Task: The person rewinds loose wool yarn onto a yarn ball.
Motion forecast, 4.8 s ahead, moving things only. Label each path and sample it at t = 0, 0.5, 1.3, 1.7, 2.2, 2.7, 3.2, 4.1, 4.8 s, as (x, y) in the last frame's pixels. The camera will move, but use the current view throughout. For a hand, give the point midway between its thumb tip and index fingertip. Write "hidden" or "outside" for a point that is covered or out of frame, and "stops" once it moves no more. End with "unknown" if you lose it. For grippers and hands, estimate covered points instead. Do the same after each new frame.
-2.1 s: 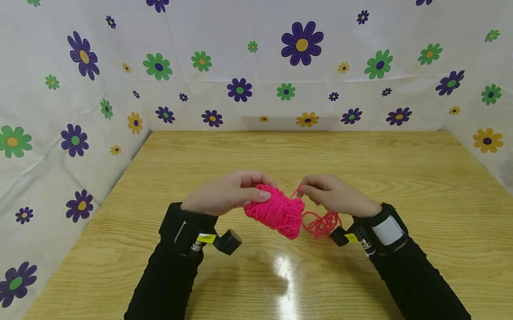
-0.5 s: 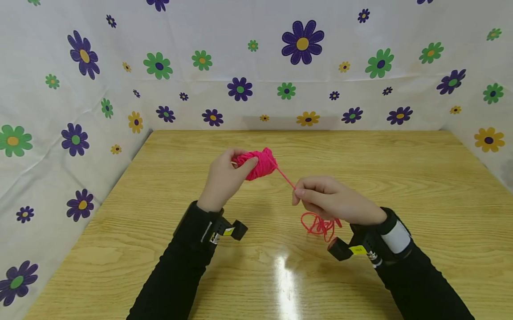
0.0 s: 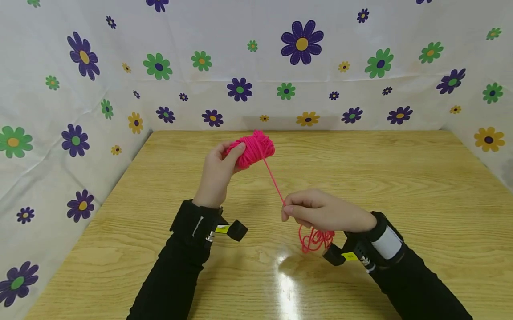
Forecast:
pink yarn ball: (251, 150) (264, 156) (277, 218) (273, 210) (272, 192) (265, 170) (263, 154) (282, 213) (278, 209)
left hand: (236, 146) (247, 148) (269, 203) (268, 201) (263, 183) (254, 162) (246, 150) (273, 196) (270, 200)
right hand: (278, 212) (276, 217) (292, 189) (293, 188) (289, 190) (280, 203) (277, 214) (289, 200) (294, 189)

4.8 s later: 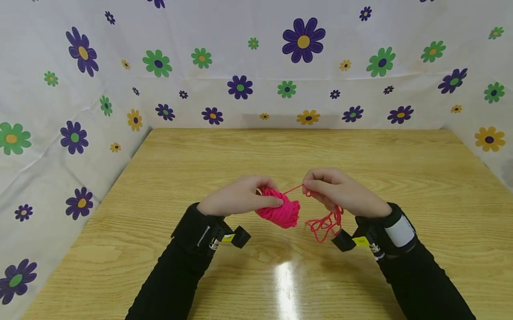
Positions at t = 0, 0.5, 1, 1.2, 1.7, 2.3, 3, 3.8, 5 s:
pink yarn ball: (278, 208) (274, 189) (266, 165) (263, 158) (256, 144) (277, 187) (277, 216) (262, 171) (255, 145)
left hand: (271, 199) (266, 180) (253, 158) (248, 151) (237, 141) (264, 173) (270, 205) (252, 164) (234, 141)
right hand: (295, 188) (293, 193) (286, 203) (284, 209) (283, 216) (290, 206) (300, 183) (295, 190) (283, 217)

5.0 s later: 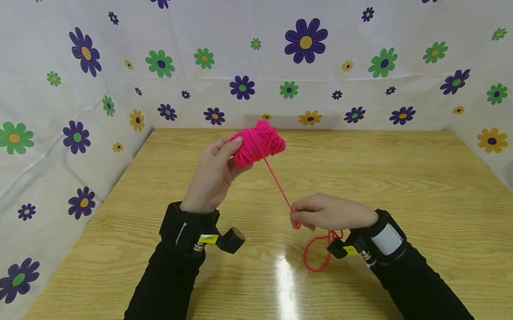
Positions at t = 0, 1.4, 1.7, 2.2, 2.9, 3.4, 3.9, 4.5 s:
pink yarn ball: (257, 145) (277, 217) (272, 195) (266, 172) (269, 155) (285, 176) (288, 220) (281, 212)
left hand: (237, 141) (272, 209) (265, 190) (257, 166) (253, 151) (269, 167) (278, 203) (274, 202)
right hand: (285, 218) (305, 182) (304, 184) (297, 193) (281, 213) (281, 208) (293, 195) (298, 189)

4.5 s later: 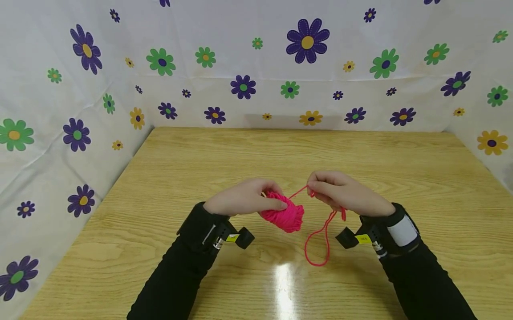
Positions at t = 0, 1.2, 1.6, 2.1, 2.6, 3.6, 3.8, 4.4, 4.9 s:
pink yarn ball: (281, 212) (270, 159) (279, 159) (291, 198) (289, 217) (275, 172) (272, 162) (284, 169) (289, 220)
left hand: (275, 202) (255, 153) (260, 153) (276, 184) (278, 203) (264, 164) (258, 156) (266, 161) (278, 203)
right hand: (299, 189) (285, 211) (282, 212) (292, 202) (295, 194) (293, 197) (286, 207) (279, 217) (291, 202)

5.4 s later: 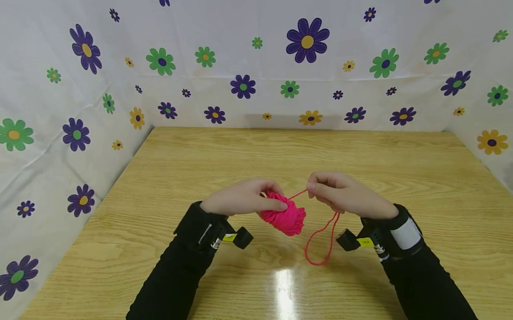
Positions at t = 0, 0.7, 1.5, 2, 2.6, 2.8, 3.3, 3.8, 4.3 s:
pink yarn ball: (282, 213) (272, 167) (271, 153) (283, 206) (279, 208) (275, 198) (266, 163) (261, 144) (274, 166)
left hand: (275, 203) (259, 159) (251, 148) (271, 188) (271, 199) (268, 190) (254, 157) (240, 141) (257, 156)
right hand: (298, 191) (293, 202) (283, 215) (292, 199) (300, 185) (300, 187) (289, 204) (278, 222) (280, 214)

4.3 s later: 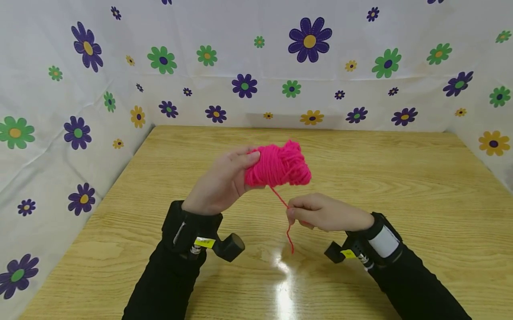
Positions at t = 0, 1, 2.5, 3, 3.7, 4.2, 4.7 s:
pink yarn ball: (277, 166) (276, 201) (292, 214) (278, 180) (290, 176) (294, 210) (293, 194)
left hand: (259, 156) (268, 189) (280, 199) (267, 173) (272, 167) (280, 194) (277, 184)
right hand: (282, 214) (300, 185) (294, 196) (296, 195) (287, 200) (292, 205) (292, 188)

